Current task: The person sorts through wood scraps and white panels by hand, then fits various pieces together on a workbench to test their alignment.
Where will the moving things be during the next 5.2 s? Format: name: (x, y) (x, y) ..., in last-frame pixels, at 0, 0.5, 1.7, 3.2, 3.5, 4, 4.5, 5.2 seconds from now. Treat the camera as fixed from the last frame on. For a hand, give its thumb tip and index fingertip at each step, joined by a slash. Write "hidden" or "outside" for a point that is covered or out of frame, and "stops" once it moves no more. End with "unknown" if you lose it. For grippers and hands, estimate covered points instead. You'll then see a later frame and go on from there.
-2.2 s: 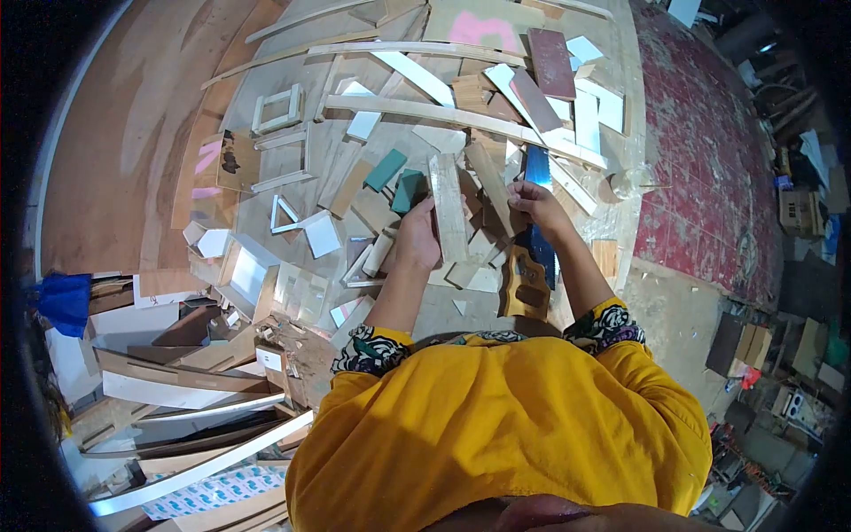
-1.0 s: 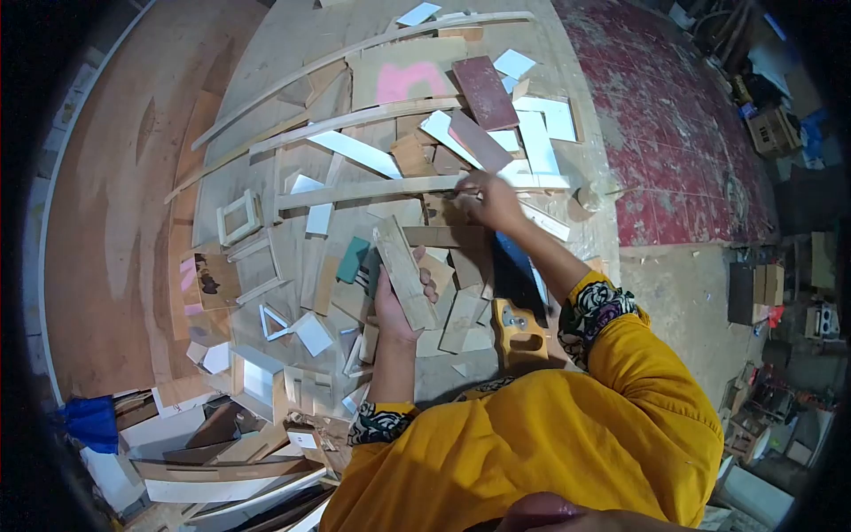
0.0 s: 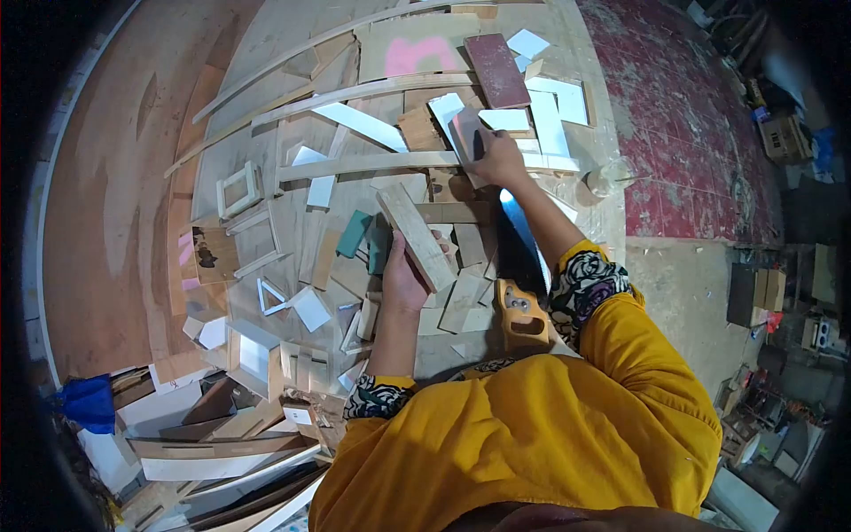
thick rectangular wood block: (416, 237) (424, 230) (419, 227) (481, 370) (496, 387) (523, 405) (528, 374) (521, 347)
long white-faced plywood panel: (453, 130) (460, 134) (432, 189) (541, 379) (557, 393) (588, 402) (594, 406) (612, 430)
small maroon sandpaper sheet: (469, 136) (521, 119) stops
left hand: (390, 231)/(424, 218) (399, 225)/(430, 213) (404, 229)/(420, 210) (478, 385)/(483, 340) (497, 407)/(495, 358) (525, 427)/(520, 373) (514, 390)/(531, 349) (513, 347)/(522, 319)
right hand: (469, 166)/(486, 130) (472, 174)/(481, 149) (467, 247)/(456, 225) (543, 366)/(535, 346) (552, 375)/(546, 358) (567, 382)/(562, 372) (575, 382)/(574, 368) (586, 400)/(591, 361)

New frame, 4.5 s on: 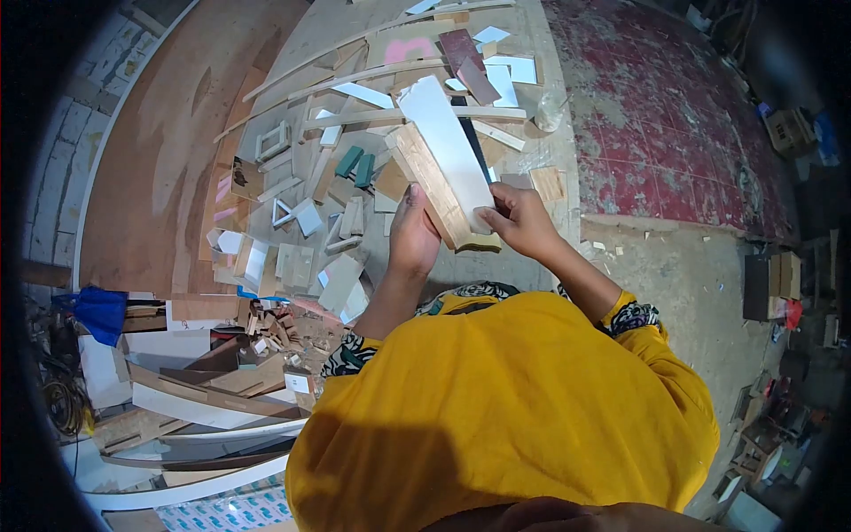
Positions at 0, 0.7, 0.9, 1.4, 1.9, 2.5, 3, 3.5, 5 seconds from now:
thick rectangular wood block: (428, 184) (438, 188) (445, 184) (469, 163) (490, 161) (493, 173) (509, 179) (521, 168) (571, 171)
long white-faced plywood panel: (447, 150) (464, 170) (469, 166) (493, 128) (498, 115) (494, 138) (484, 143) (491, 136) (536, 196)
left hand: (411, 186)/(433, 169) (423, 174)/(439, 169) (426, 170)/(445, 167) (462, 158)/(470, 145) (502, 174)/(485, 144) (510, 184)/(488, 170) (509, 178)/(497, 172) (515, 166)/(505, 161) (523, 184)/(527, 176)
right hand: (484, 210)/(482, 200) (494, 223)/(486, 178) (493, 239)/(482, 194) (512, 224)/(507, 195) (517, 213)/(523, 156) (515, 222)/(516, 206) (532, 207)/(535, 181) (545, 224)/(552, 180) (594, 206)/(597, 175)

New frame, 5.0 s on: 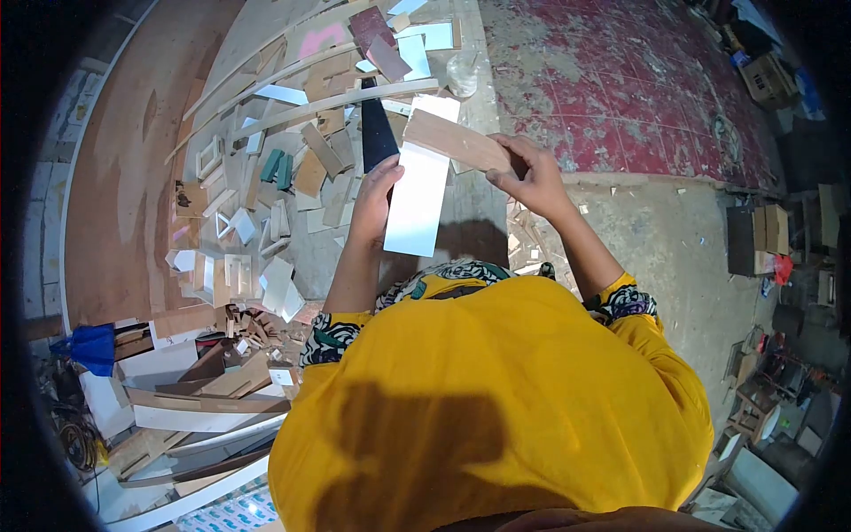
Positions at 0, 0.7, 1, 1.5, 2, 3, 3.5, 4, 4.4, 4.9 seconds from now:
thick rectangular wood block: (459, 142) (427, 172) (403, 218) (369, 283) (356, 310) (352, 339) (359, 318) (362, 322) (359, 316) (375, 316)
long white-faced plywood panel: (422, 177) (408, 169) (370, 195) (335, 238) (324, 259) (349, 265) (365, 249) (365, 257) (361, 249) (395, 247)
left hand: (400, 169)/(412, 157) (344, 163)/(400, 156) (317, 195)/(369, 184) (317, 253)/(350, 230) (316, 299)/(337, 242) (311, 340)/(330, 263) (336, 320)/(344, 287) (342, 336)/(346, 303) (342, 325)/(344, 299) (355, 309)/(362, 285)
right hand: (491, 178)/(493, 140) (464, 210)/(466, 168) (442, 249)/(440, 208) (408, 310)/(399, 275) (397, 332)/(385, 302) (357, 330)/(357, 313) (360, 310)/(366, 304) (369, 310)/(377, 307) (368, 303)/(374, 298) (379, 306)/(385, 303)

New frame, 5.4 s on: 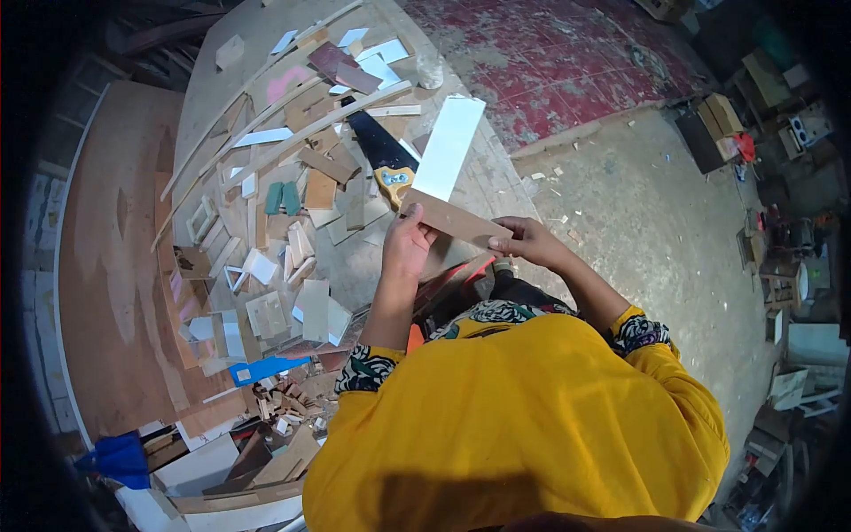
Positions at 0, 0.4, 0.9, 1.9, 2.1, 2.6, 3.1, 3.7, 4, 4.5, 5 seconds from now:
thick rectangular wood block: (455, 221) (473, 182) (488, 126) (446, 108) (454, 105) (458, 101) (436, 125) (395, 183) (380, 251) (368, 240) (352, 218)
long white-faced plywood panel: (447, 150) (473, 110) (527, 78) (529, 92) (536, 93) (534, 110) (514, 139) (469, 195) (448, 249) (433, 239) (415, 203)
left hand: (417, 205)/(422, 195) (444, 171)/(440, 158) (483, 130)/(481, 108) (493, 134)/(484, 126) (498, 127)/(490, 121) (498, 130)/(486, 121) (470, 156)/(464, 148) (419, 210)/(421, 205) (406, 273)/(408, 266) (388, 260)/(390, 252) (373, 232)/(375, 229)
right hand: (490, 243)/(485, 232) (518, 187)/(507, 181) (537, 145)/(501, 129) (519, 135)/(503, 127) (524, 130)/(512, 125) (565, 96)/(563, 81) (547, 127)/(543, 117) (505, 174)/(505, 172) (487, 223)/(489, 223) (472, 209)/(479, 209) (469, 136)/(449, 116)

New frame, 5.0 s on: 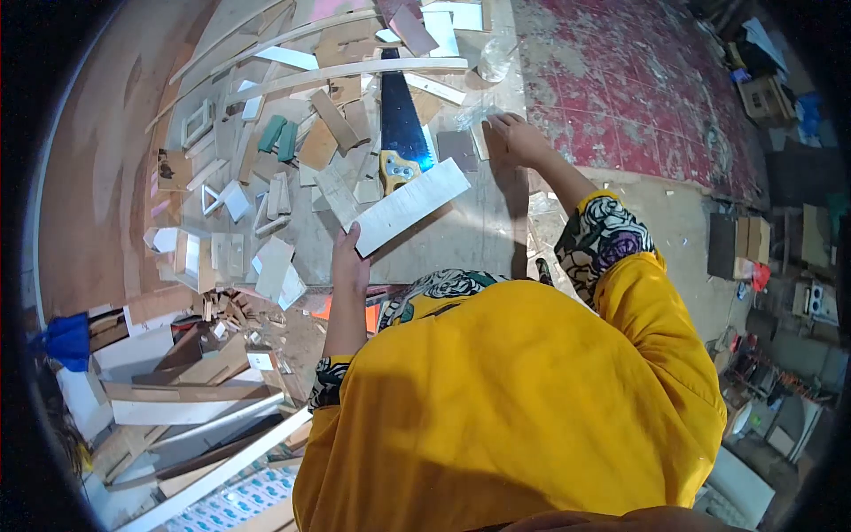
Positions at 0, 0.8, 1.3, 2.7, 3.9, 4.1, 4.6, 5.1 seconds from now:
thick rectangular wood block: (338, 197) (345, 154) (351, 138) (326, 136) (335, 149) (330, 148) stops
long white-faced plywood panel: (410, 206) (436, 150) (450, 172) (423, 187) (428, 187) (446, 177) (443, 149) (425, 152)
small square plywood piece: (492, 137) (420, 168) (403, 184) (382, 195) hidden hidden hidden hidden
left hand: (354, 223)/(358, 214) (370, 182)/(367, 169) (360, 173)/(385, 160) (345, 181)/(369, 153) (342, 167)/(356, 148) (338, 152)/(346, 147) (382, 184)/(403, 165) (377, 186)/(385, 169)
right hand: (502, 152)/(492, 121) (440, 160)/(441, 156) (432, 177)/(452, 144) (399, 232)/(386, 159) (438, 197)/(433, 187) (449, 199)/(436, 194) (436, 191)/(421, 190) (465, 169)/(440, 152)

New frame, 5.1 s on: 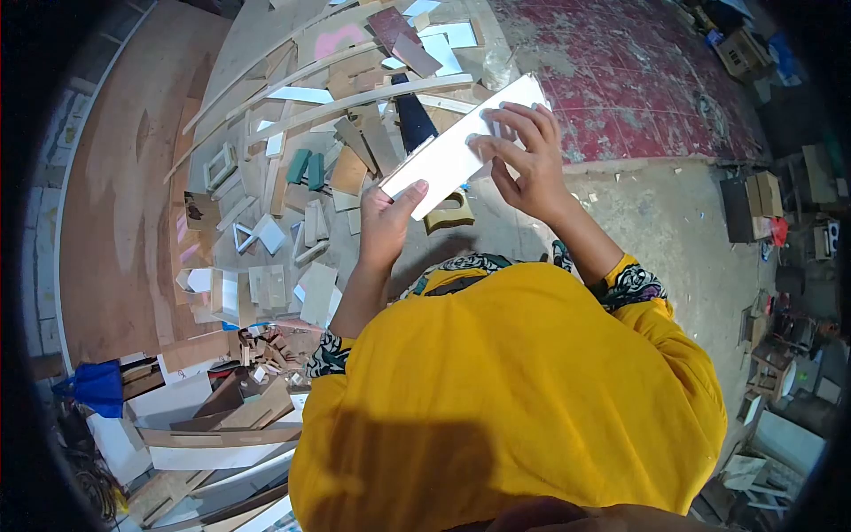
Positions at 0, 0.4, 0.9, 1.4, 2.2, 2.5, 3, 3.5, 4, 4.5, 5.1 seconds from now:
thick rectangular wood block: (379, 144) (379, 144) (379, 144) (379, 144) (379, 144) (379, 144) (379, 144) (379, 144) (363, 112) (371, 147) (377, 180)
long white-faced plywood panel: (463, 146) (454, 154) (450, 148) (463, 124) (497, 153) (438, 158) (396, 163) (312, 153) (313, 135) (296, 129) (291, 123)
left hand: (424, 183)/(427, 170) (405, 179)/(416, 166) (399, 185)/(406, 172) (423, 172)/(429, 158) (398, 199)/(413, 197) (430, 186)/(436, 181) (396, 186)/(396, 180) (317, 167)/(312, 162) (319, 147)/(302, 145) (302, 139)/(282, 137) (348, 138)/(335, 118)
right hand: (500, 157)/(478, 142) (499, 158)/(474, 139) (549, 116)/(540, 87) (456, 162)/(457, 164) (498, 174)/(497, 172) (447, 185)/(447, 184) (412, 183)/(414, 186) (408, 113)/(412, 111) (393, 145)/(399, 145) (394, 178)/(392, 162) (414, 92)/(415, 90)

